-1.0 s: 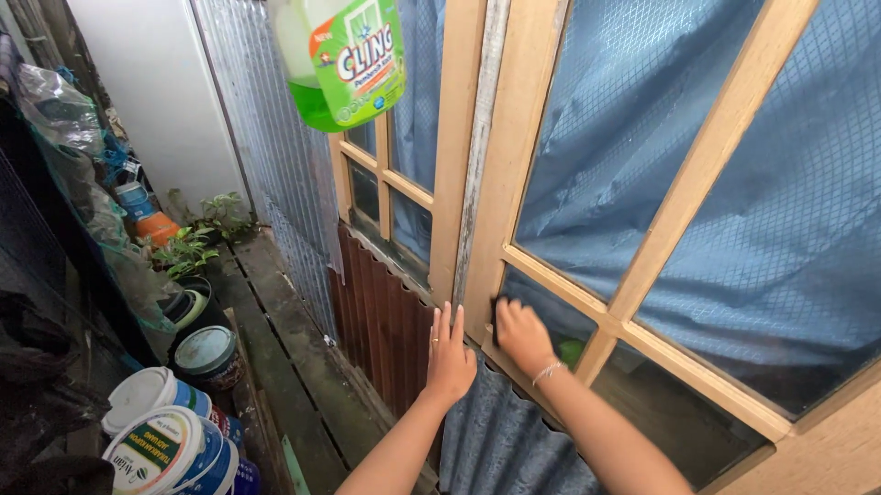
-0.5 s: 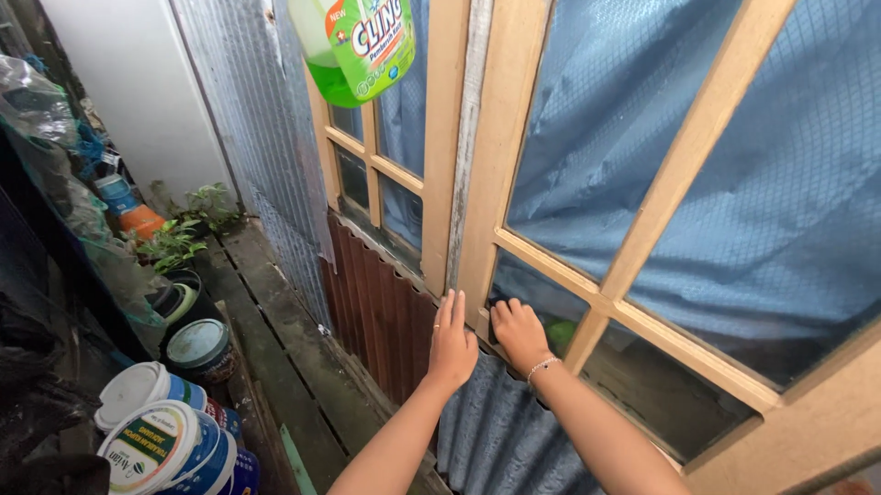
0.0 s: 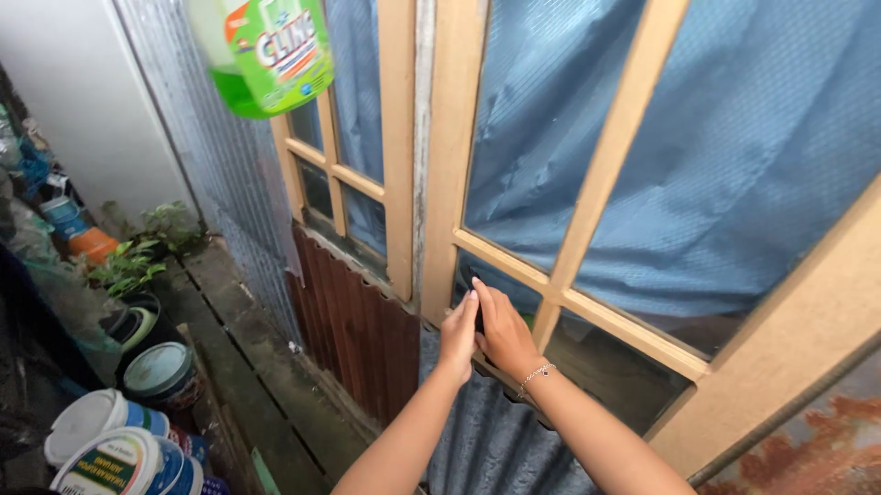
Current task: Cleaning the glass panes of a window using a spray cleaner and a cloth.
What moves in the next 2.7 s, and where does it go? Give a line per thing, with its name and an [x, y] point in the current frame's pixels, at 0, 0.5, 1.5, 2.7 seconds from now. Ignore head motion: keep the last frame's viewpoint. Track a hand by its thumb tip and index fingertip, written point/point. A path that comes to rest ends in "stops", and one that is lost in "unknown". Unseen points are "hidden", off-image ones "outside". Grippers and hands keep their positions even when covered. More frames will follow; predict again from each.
black cleaning cloth: [478, 311] [495, 297] [498, 234] [481, 240]
left hand: [470, 298]/[481, 294] [490, 282]/[469, 261] [500, 258]/[491, 214] [500, 233]/[518, 193]
right hand: [479, 325]/[473, 279] [526, 289]/[525, 263] [556, 255]/[585, 215] [554, 256]/[584, 215]

